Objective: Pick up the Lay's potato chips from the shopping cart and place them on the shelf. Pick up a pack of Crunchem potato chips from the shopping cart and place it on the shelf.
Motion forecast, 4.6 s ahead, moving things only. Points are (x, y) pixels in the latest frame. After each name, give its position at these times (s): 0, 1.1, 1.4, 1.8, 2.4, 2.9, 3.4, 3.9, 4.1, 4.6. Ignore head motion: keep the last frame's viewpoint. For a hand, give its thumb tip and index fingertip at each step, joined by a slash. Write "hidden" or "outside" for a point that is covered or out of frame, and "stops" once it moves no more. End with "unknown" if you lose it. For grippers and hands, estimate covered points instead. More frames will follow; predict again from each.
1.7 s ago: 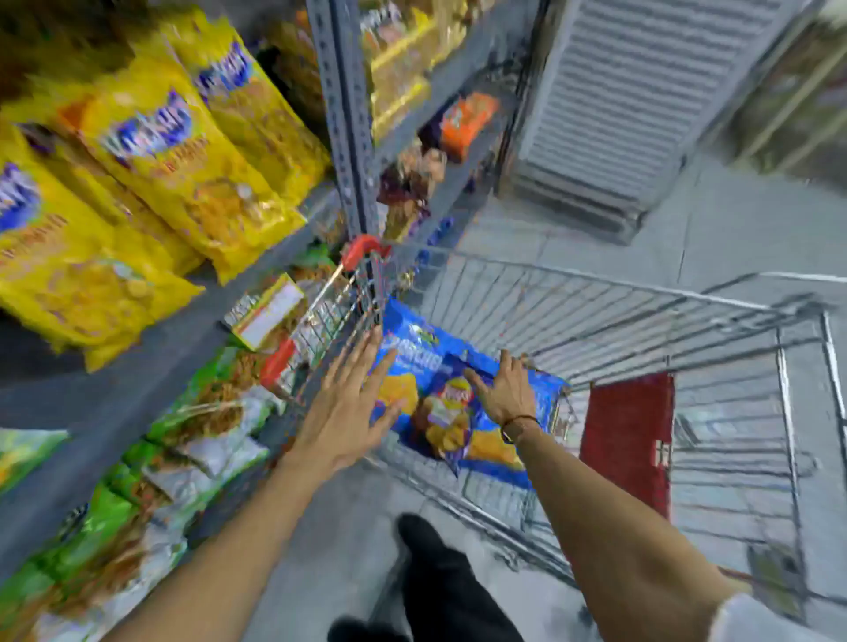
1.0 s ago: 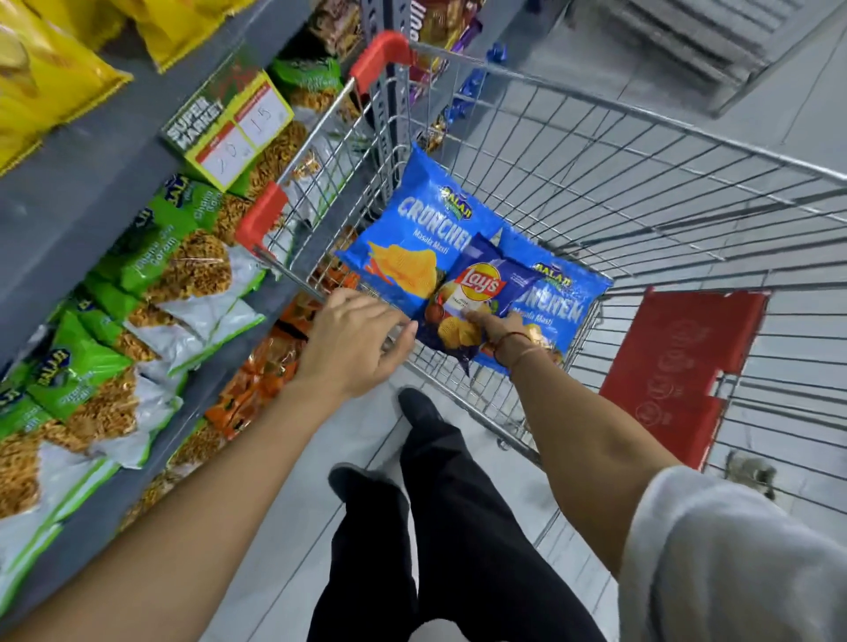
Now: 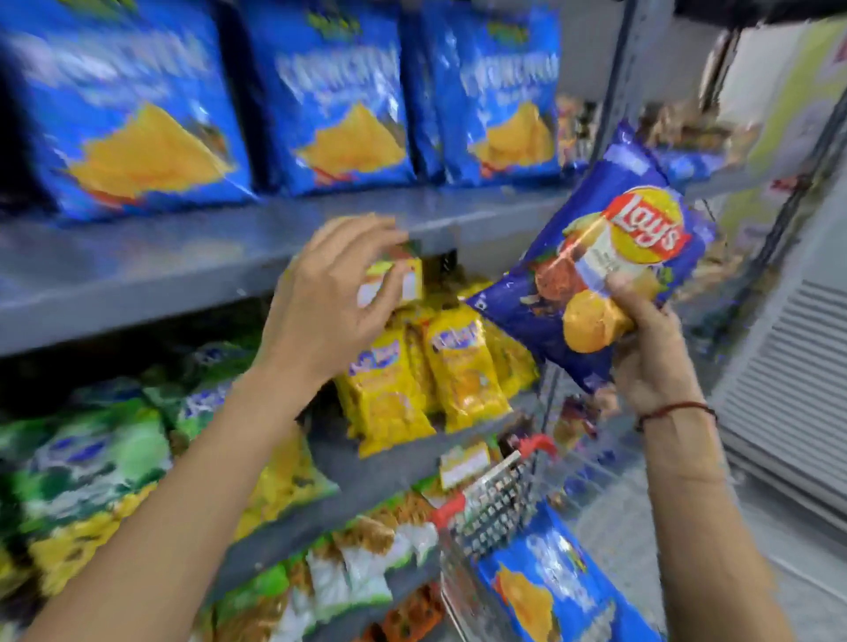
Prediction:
dark blue Lay's chip bag: (602, 258) outside outside outside hidden hidden hidden hidden hidden hidden
blue Balaji Crunchem chip bag: (549, 582) (549, 582) (549, 582) (549, 582) (549, 582) (549, 582) (540, 572) (549, 575) (564, 550) (619, 346)
left hand: (396, 262)/(395, 240) outside outside outside (347, 366)/(349, 356) (530, 536)/(521, 507) (530, 568)/(511, 531) (534, 583)/(527, 566) (549, 556)/(540, 542) (615, 361)/(591, 332)
right hand: (616, 278)/(601, 263) outside outside outside (420, 310)/(434, 292) (575, 581)/(592, 586) (560, 599)/(578, 616) (570, 590)/(576, 597) (596, 550)/(599, 577) (664, 359)/(663, 356)

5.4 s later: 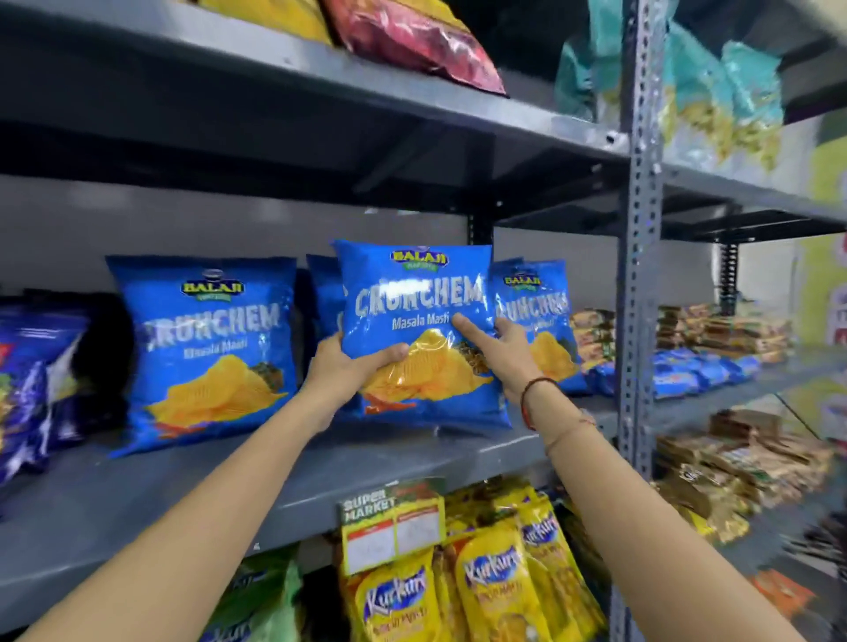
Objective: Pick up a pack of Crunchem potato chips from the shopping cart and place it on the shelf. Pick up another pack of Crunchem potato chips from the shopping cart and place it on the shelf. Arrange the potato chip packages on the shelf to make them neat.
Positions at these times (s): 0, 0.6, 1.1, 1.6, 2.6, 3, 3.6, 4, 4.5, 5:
blue Balaji Crunchem chip bag: (420, 334) (407, 360) stops
blue Balaji Crunchem chip bag: outside outside outside outside outside outside (589, 403) (317, 326) (217, 377) (212, 384)
left hand: (413, 348)/(387, 334) (381, 351)/(312, 319) outside/(627, 626) outside outside outside (567, 461)/(523, 405) (283, 366)/(261, 332) (183, 401)/(154, 393) (169, 401)/(118, 379)
right hand: (452, 309)/(482, 312) (480, 336)/(497, 329) outside outside outside outside (631, 445)/(650, 426) (344, 342)/(370, 334) (237, 373)/(267, 370) (238, 369)/(311, 351)

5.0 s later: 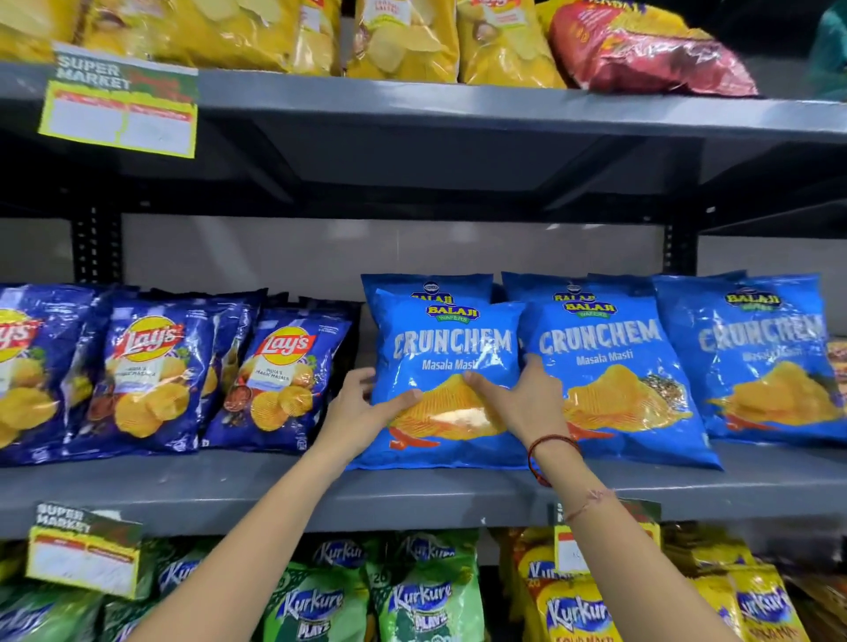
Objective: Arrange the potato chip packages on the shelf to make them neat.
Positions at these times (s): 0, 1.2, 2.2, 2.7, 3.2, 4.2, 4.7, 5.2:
dark blue Lay's chip bag: (278, 380) (270, 360) (272, 376) stops
blue Balaji Crunchem chip bag: (609, 377) (609, 377) (609, 377) (609, 377) (609, 377) (598, 375) (592, 357) (584, 358)
blue Balaji Crunchem chip bag: (443, 380) (428, 384) (428, 384) (440, 383) (430, 362) stops
left hand: (417, 389)/(377, 368) (244, 516)/(231, 492) (302, 425)/(291, 394) (432, 350)/(401, 370) (409, 355)/(395, 353) (608, 360)/(536, 379) (603, 378)/(559, 362) (596, 382)/(522, 368)
right hand: (465, 370)/(517, 360) (254, 400)/(276, 375) (388, 340)/(426, 310) (480, 348)/(505, 364) (459, 344)/(474, 349) (651, 359)/(631, 380) (645, 352)/(661, 349) (634, 361)/(656, 349)

